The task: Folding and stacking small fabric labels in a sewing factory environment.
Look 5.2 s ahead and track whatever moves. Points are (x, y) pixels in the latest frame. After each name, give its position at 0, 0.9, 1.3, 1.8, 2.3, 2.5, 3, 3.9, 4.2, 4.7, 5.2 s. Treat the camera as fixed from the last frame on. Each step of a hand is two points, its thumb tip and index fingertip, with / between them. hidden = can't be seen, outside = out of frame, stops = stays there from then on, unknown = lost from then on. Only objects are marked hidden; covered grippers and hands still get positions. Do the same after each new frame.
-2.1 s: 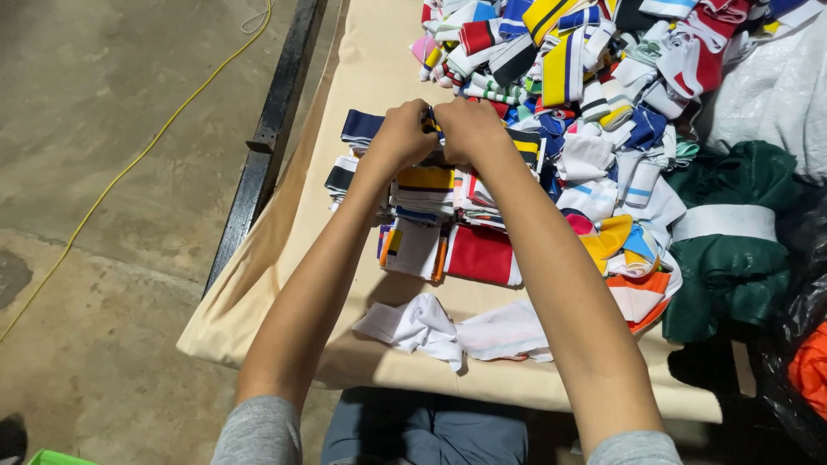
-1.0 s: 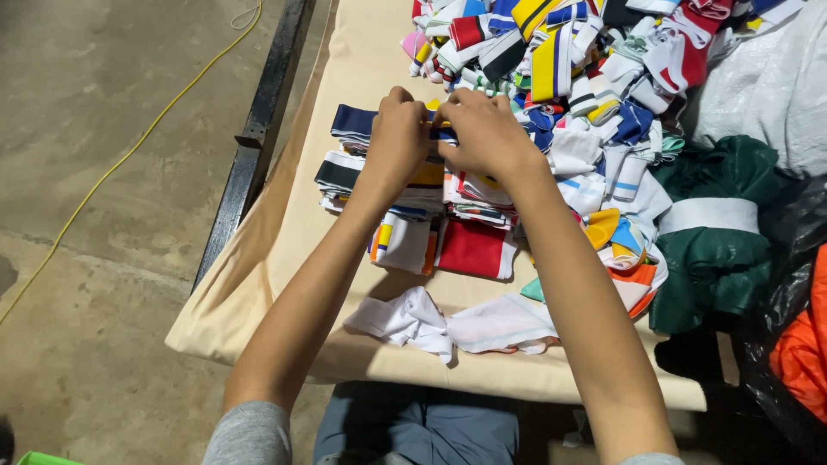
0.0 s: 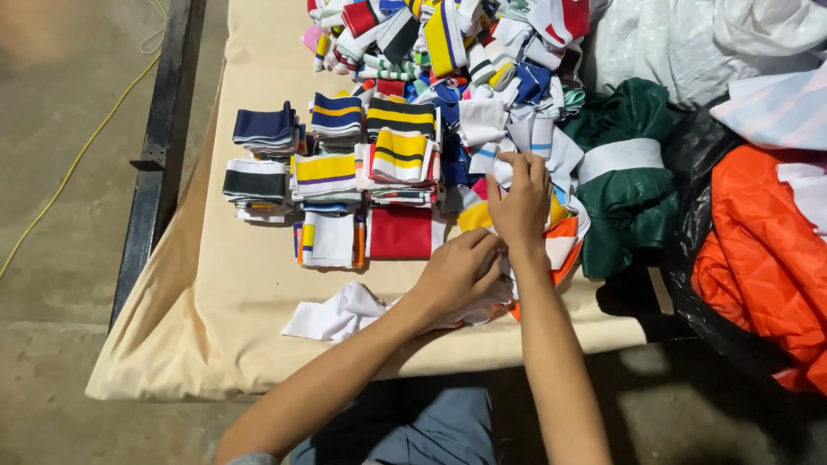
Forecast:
white label with light blue stripe: (488, 159) (488, 159) (488, 159) (491, 163) (494, 221) (492, 224) (493, 242) hidden hidden hidden hidden
left hand: (501, 262)/(498, 253) (503, 255)/(506, 243) (495, 236)/(492, 199) (492, 233)/(493, 216) (482, 229)/(480, 213) (470, 216)/(472, 221) (475, 215)/(471, 239) (499, 247)/(510, 211) (501, 247)/(496, 234) (494, 246)/(491, 222) (489, 235)/(487, 206)
right hand: (491, 176)/(501, 158) (576, 183)/(581, 178) (494, 239)/(507, 218) (487, 164)/(496, 154) (507, 240)/(511, 225) (511, 239)/(507, 231) (526, 236)/(518, 219) (510, 246)/(503, 234) (541, 234)/(539, 225) (501, 182)/(522, 166) (520, 166)/(493, 173)

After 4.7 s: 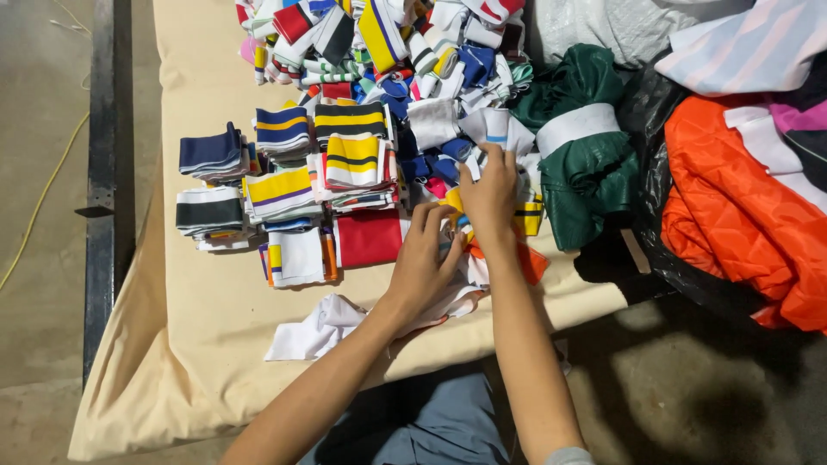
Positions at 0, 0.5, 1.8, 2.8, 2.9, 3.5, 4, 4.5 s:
red, black and white label: hidden hidden hidden hidden hidden (494, 116) (460, 145) (375, 204)
left hand: (462, 236)/(455, 212) (454, 226)/(448, 198) (488, 188)/(488, 172) (465, 120)/(452, 116) (474, 115)/(458, 130) (498, 103)/(478, 85) (463, 144)/(450, 140) (357, 194)/(359, 185)
right hand: (462, 169)/(480, 149) (473, 152)/(449, 163) (485, 151)/(503, 128) (483, 150)/(498, 130) (484, 143)/(504, 124) (492, 130)/(502, 126) (474, 157)/(466, 146) (396, 216)/(383, 195)

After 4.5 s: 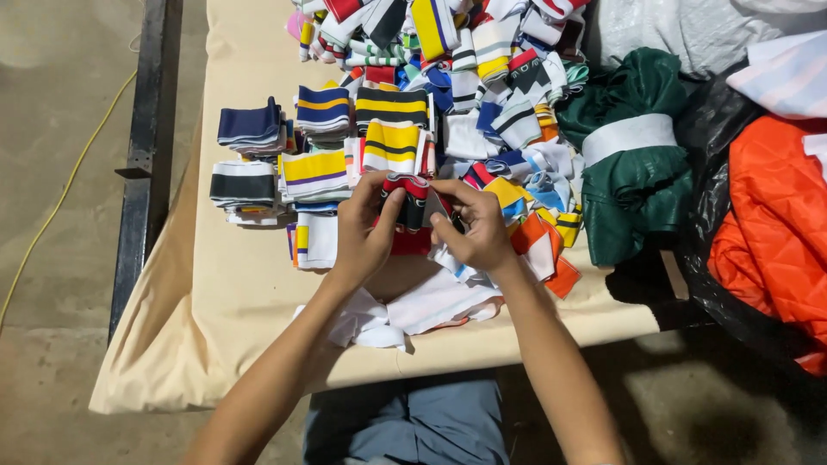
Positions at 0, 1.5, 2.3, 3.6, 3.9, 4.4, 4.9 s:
red, black and white label: (412, 201) (397, 215) (417, 221) (428, 207) (423, 210) (419, 200) (393, 206)
left hand: (396, 190)/(398, 181) (400, 206)/(386, 188) (413, 212)/(410, 203) (429, 220)/(424, 193) (410, 212)/(417, 193) (412, 206)/(403, 187) (394, 203)/(381, 185)
right hand: (433, 216)/(421, 194) (478, 232)/(417, 196) (418, 221)/(425, 197) (429, 201)/(433, 192) (427, 207)/(425, 194) (429, 194)/(436, 184) (420, 199)/(429, 171)

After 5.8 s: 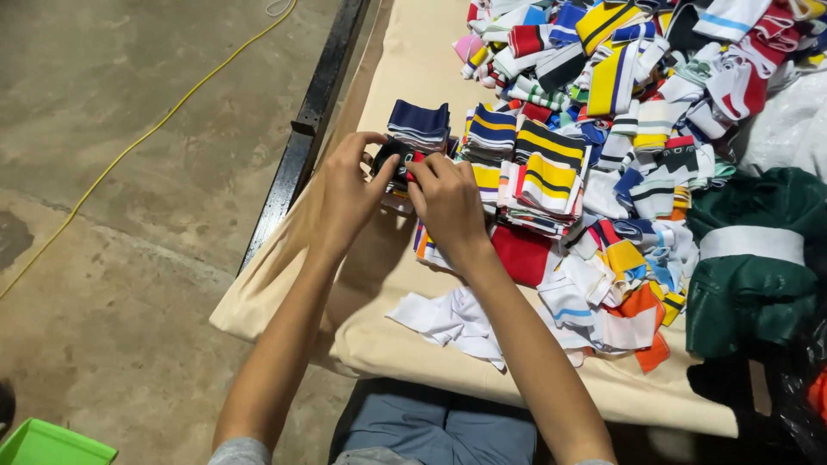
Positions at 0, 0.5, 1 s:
left hand: (395, 157)/(385, 142) (398, 158)/(389, 139) (409, 180)/(397, 137)

